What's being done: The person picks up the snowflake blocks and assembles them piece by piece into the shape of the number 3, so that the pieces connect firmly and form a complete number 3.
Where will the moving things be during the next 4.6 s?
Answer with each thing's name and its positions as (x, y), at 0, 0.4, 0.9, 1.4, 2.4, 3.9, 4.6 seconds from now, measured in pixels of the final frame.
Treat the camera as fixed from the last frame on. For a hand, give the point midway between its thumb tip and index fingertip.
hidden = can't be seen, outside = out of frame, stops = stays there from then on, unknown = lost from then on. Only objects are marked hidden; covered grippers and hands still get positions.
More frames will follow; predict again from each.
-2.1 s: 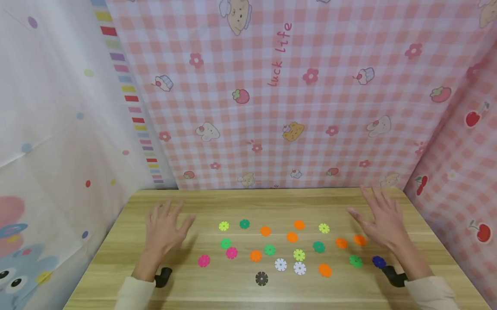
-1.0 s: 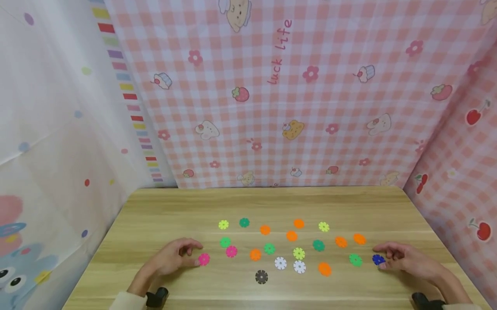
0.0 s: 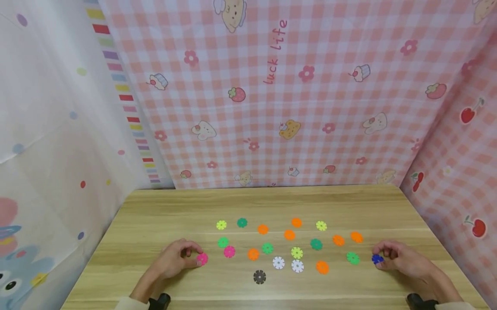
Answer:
pink snowflake block: (203, 259) (201, 259) (206, 251) (233, 233) (266, 233) (262, 236) (261, 233)
blue snowflake block: (377, 258) (379, 258) (371, 251) (321, 232) (277, 232) (270, 237) (272, 234)
left hand: (203, 253) (203, 253) (210, 245) (233, 229) (264, 226) (261, 228) (260, 226)
right hand: (367, 255) (368, 255) (361, 247) (320, 229) (277, 230) (270, 236) (272, 232)

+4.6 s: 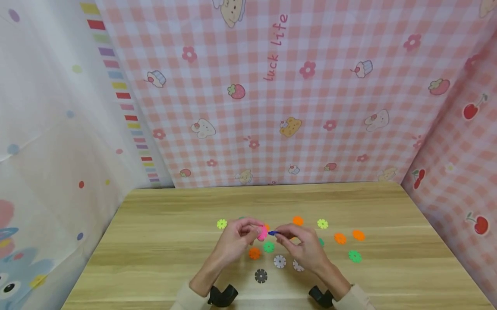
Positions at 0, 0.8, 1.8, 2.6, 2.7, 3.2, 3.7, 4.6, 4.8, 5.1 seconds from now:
pink snowflake block: (262, 232) (262, 240) (262, 240) (234, 236) (232, 237) (233, 243) (238, 243) (252, 241) (255, 241) (257, 242)
blue snowflake block: (273, 233) (273, 237) (269, 238) (240, 229) (237, 229) (237, 234) (242, 234) (256, 233) (259, 233) (261, 233)
brown snowflake block: (261, 276) (261, 276) (261, 276) (261, 276) (261, 276) (261, 277) (263, 274) (267, 221) stops
left hand: (261, 225) (263, 232) (263, 232) (233, 230) (232, 233) (237, 232) (241, 234) (256, 231) stops
right hand: (273, 232) (272, 236) (270, 236) (262, 260) (259, 267) (260, 272) (262, 266) (265, 217) stops

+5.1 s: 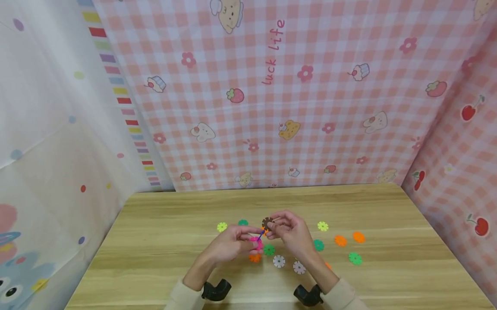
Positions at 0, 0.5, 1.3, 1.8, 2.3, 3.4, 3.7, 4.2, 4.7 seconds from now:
pink snowflake block: (256, 245) (259, 244) (261, 242) (258, 243) (254, 249) (212, 240) (210, 239) (213, 238) (219, 237)
blue snowflake block: (261, 235) (264, 234) (265, 231) (263, 232) (258, 236) (214, 228) (212, 228) (215, 226) (222, 228)
brown snowflake block: (268, 224) (269, 222) (269, 224) (267, 224) (261, 227) (216, 221) (213, 220) (216, 219) (223, 219)
pink snowflake block: (230, 254) (230, 254) (230, 254) (230, 254) (230, 254) (230, 254) (230, 254) (232, 251) (239, 241)
left hand: (259, 235) (261, 233) (263, 231) (263, 230) (258, 229) (218, 218) (215, 217) (218, 216) (225, 218)
right hand: (267, 218) (267, 217) (267, 219) (267, 220) (261, 224) (230, 243) (229, 250) (231, 249) (239, 231)

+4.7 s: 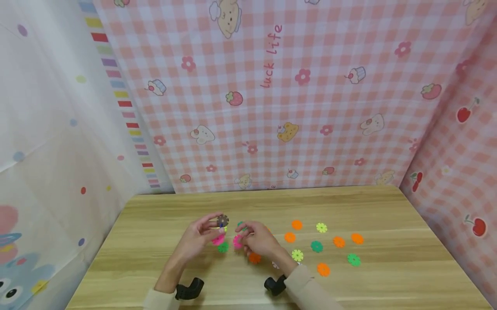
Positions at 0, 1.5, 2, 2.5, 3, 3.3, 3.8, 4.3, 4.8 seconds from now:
pink snowflake block: (218, 239) (236, 248) (241, 247) (240, 248) (230, 248) (217, 244) (206, 245) (204, 245) (195, 246)
blue snowflake block: (221, 229) (241, 235) (244, 233) (243, 233) (232, 234) (219, 231) (206, 232) (201, 234) (195, 238)
brown snowflake block: (222, 220) (243, 228) (245, 225) (244, 226) (234, 227) (220, 224) (204, 226) (201, 228) (196, 233)
pink snowflake block: (238, 242) (253, 226) (254, 220) (252, 222) (242, 223) (226, 219) (210, 218) (205, 221) (198, 221)
left hand: (224, 219) (243, 228) (246, 226) (245, 226) (234, 226) (223, 222) (213, 222) (209, 222) (200, 219)
right hand: (238, 233) (252, 220) (254, 213) (252, 214) (249, 215) (239, 223) (225, 236) (224, 238) (225, 243)

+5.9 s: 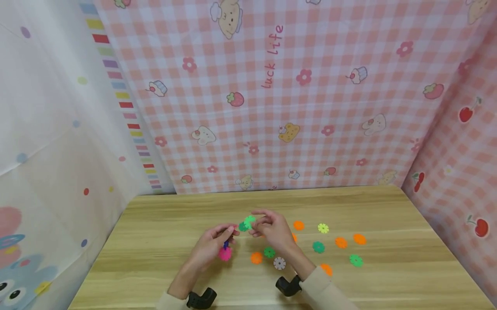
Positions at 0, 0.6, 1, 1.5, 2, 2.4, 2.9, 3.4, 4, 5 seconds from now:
pink snowflake block: (225, 254) (235, 254) (236, 255) (235, 256) (235, 258) (230, 257) (224, 261) (200, 258) (193, 259) (194, 259)
blue snowflake block: (226, 245) (236, 246) (237, 247) (236, 249) (236, 250) (230, 251) (224, 253) (199, 248) (193, 250) (193, 250)
brown snowflake block: (230, 239) (240, 239) (241, 240) (240, 242) hidden hidden hidden hidden hidden hidden
pink snowflake block: (234, 228) (244, 229) (245, 230) (246, 232) (246, 233) (243, 233) (235, 234) hidden hidden hidden
green snowflake block: (250, 222) (255, 222) (256, 224) (254, 226) (253, 228) (250, 230) (241, 229) (210, 224) stops
left hand: (235, 224) (246, 224) (247, 225) (247, 227) (246, 227) (245, 228) (236, 226) (207, 222) stops
right hand: (251, 215) (255, 217) (256, 218) (254, 221) (254, 222) (251, 226) (242, 222) (230, 220) (222, 225) (225, 230)

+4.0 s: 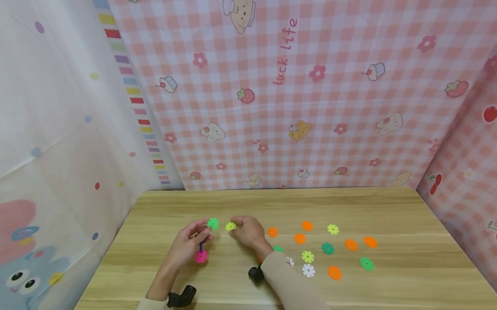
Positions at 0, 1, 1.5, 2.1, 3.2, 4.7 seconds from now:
pink snowflake block: (201, 257) (202, 256) (206, 256) (216, 255) (240, 257) (240, 262)
blue snowflake block: (201, 247) (201, 248) (206, 248) (216, 247) (240, 247) (239, 252)
green snowflake block: (213, 224) (214, 223) (218, 223) (229, 224) (253, 223) (252, 226)
yellow snowflake block: (231, 226) (234, 230) (235, 234) (250, 231) (266, 224) (262, 227)
left hand: (211, 222) (212, 219) (218, 218) (228, 218) (251, 219) (251, 224)
right hand: (230, 223) (233, 228) (237, 230) (248, 225) (266, 220) (260, 223)

